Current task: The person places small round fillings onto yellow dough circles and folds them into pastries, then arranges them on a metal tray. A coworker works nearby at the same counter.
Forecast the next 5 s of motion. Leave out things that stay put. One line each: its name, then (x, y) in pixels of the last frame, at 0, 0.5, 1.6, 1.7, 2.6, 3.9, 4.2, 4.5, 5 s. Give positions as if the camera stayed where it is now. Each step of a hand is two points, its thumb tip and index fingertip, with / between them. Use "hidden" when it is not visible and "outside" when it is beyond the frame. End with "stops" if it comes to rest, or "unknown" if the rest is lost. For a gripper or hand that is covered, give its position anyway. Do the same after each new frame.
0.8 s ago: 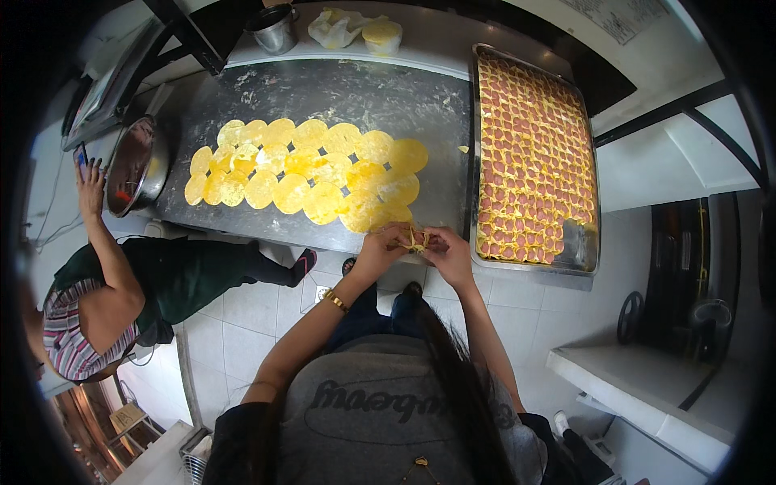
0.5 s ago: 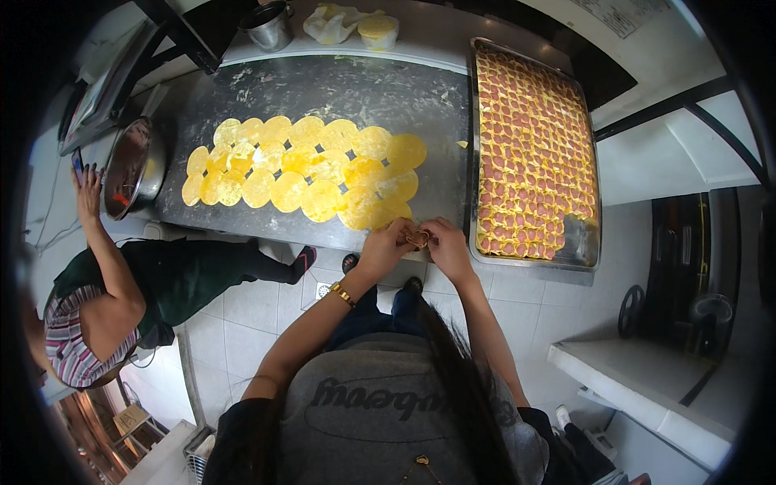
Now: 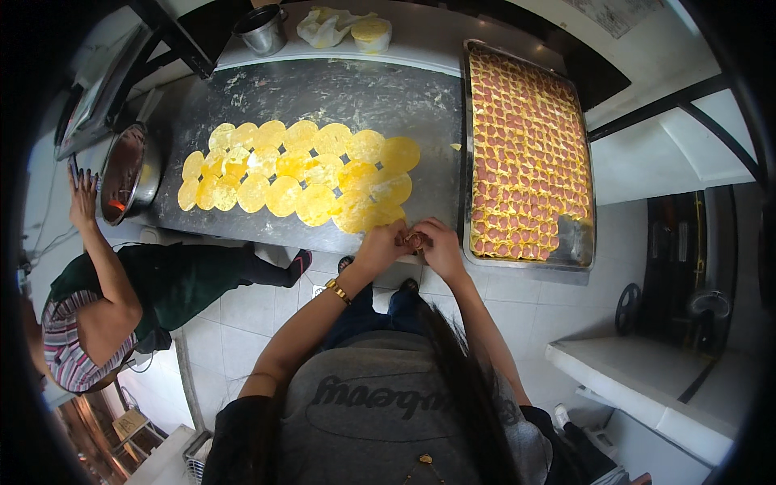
yellow dumpling with pink meat filling: (415, 241) (417, 241) (481, 244) (519, 249) (542, 221) (539, 246) (539, 247) (540, 247) hidden
left hand: (413, 246)/(406, 235) (412, 248)/(406, 235) (393, 238)/(397, 227) (392, 235)/(397, 224) (398, 196)/(391, 183) (385, 258)/(385, 252) (384, 262)/(386, 256) (379, 265)/(381, 259) (365, 276)/(367, 270)
right hand: (422, 241)/(416, 228) (424, 241)/(419, 230) (479, 256)/(486, 236) (511, 262)/(522, 242) (540, 226)/(543, 223) (544, 250)/(543, 242) (543, 251)/(541, 244) (548, 245)/(543, 237) (551, 235)/(545, 222)

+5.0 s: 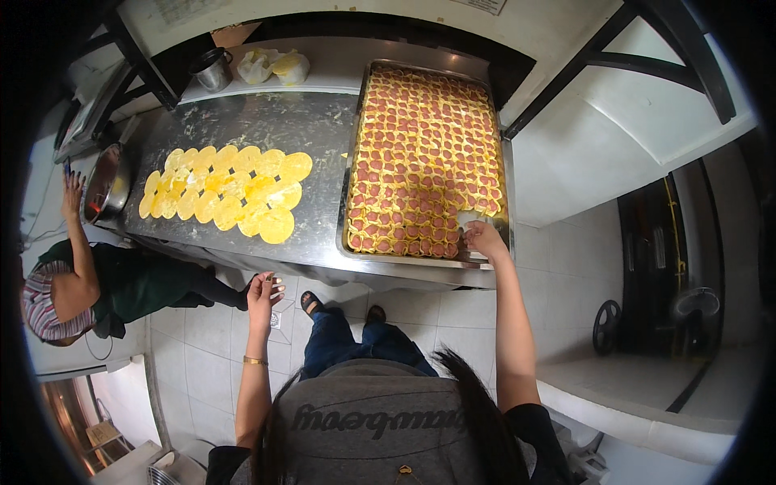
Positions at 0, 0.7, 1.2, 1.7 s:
left hand: (267, 278)/(272, 275) (269, 282)/(274, 279) (266, 284)/(261, 271) (313, 223)/(307, 208)
right hand: (468, 238)/(461, 226) (462, 232)/(455, 216) (478, 239)/(474, 236) (464, 244)/(464, 245)

